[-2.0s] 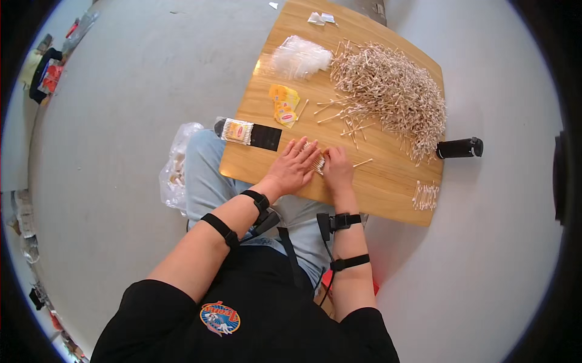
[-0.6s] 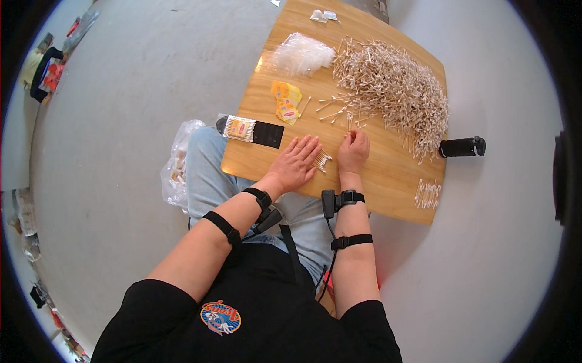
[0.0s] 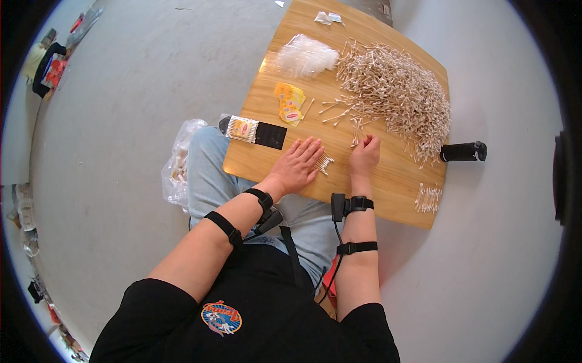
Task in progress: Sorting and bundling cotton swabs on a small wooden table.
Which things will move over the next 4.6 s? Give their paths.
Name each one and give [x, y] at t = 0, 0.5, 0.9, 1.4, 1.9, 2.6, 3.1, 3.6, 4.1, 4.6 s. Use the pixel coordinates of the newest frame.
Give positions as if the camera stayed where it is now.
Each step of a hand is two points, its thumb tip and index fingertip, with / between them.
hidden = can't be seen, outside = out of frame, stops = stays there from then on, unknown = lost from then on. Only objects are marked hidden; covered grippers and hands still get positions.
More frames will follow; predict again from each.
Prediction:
right hand: [361, 139]/[368, 136] [366, 152]/[370, 150] [333, 155]/[334, 151] [315, 171]/[332, 152] [316, 169]/[332, 150] [316, 165]/[329, 143] [318, 165]/[328, 144] [320, 158]/[325, 157] [340, 166]/[342, 165] [379, 248]/[380, 250]

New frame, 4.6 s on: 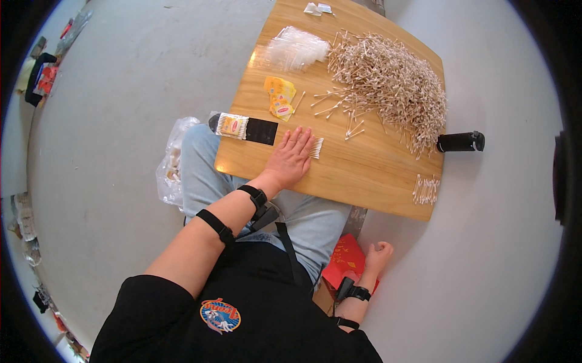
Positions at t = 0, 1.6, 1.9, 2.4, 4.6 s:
right hand: [377, 241]/[378, 242] [327, 152]/[322, 154] [325, 152]/[320, 154] [323, 154]/[319, 150] [326, 165]/[322, 160]

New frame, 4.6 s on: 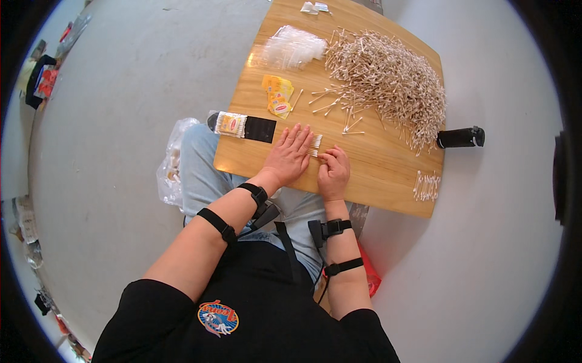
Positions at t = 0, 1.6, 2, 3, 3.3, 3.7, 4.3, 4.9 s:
row of cotton swabs: [311, 145] [312, 145] [312, 146] [312, 146] [312, 147] [285, 142] [260, 134] [255, 131]
right hand: [326, 162]/[321, 157] [322, 156]/[323, 144] [320, 155]/[323, 142] [312, 155]/[320, 135] [310, 157]/[319, 136] [291, 156]/[299, 132] [266, 147]/[274, 124] [253, 143]/[262, 120]

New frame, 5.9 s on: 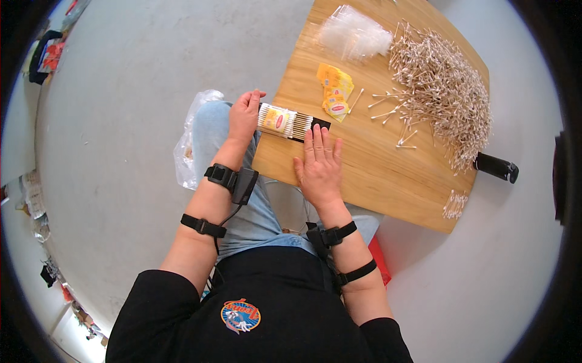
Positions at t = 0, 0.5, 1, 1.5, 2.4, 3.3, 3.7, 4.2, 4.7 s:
left hand: [257, 90]/[264, 97] [259, 91]/[265, 98] [260, 91]/[266, 97] [262, 92]/[268, 97] [262, 92]/[268, 97] [262, 93]/[269, 97] [263, 93]/[270, 97] [249, 87]/[252, 90] [256, 119]/[271, 93]
right hand: [295, 159]/[310, 131] [302, 155]/[315, 136] [287, 153]/[310, 120] [286, 155]/[312, 125] [282, 145]/[308, 114] [277, 149]/[303, 115] [274, 142]/[303, 111] stops

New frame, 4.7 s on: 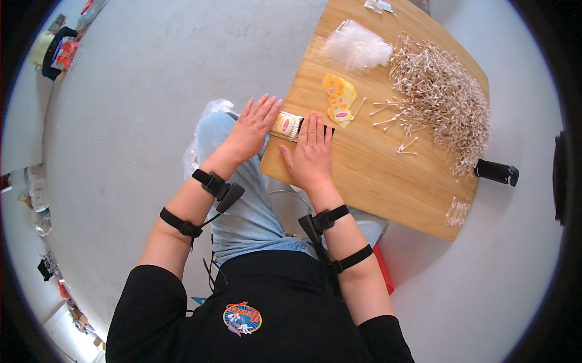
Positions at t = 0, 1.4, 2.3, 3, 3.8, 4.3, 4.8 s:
clear cotton swab packet with yellow label: [284, 124] [277, 126] [248, 119] [338, 187] [344, 202] [342, 210] [345, 184]
left hand: [265, 125]/[280, 100] [269, 122]/[280, 98] [240, 117]/[249, 95] [329, 183]/[345, 157] [334, 203]/[353, 180] [337, 228]/[345, 219] [350, 184]/[351, 180]

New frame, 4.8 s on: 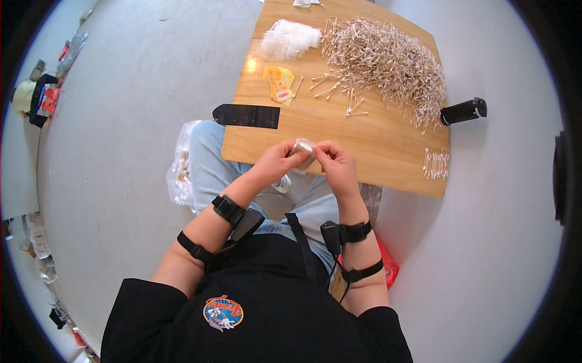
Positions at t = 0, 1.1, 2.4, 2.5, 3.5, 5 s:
clear cotton swab packet with yellow label: [301, 155] [300, 145] [298, 156] [298, 157] [296, 162] [293, 146]
left hand: [306, 153]/[309, 152] [295, 133]/[302, 139] [293, 136]/[295, 140] [293, 137]/[295, 140] [299, 143]/[295, 145] [297, 137]/[300, 141]
right hand: [313, 150]/[314, 150] [306, 138]/[312, 142] [315, 147]/[315, 149] [315, 148]/[315, 149] [311, 150]/[313, 152] [301, 140]/[305, 144]

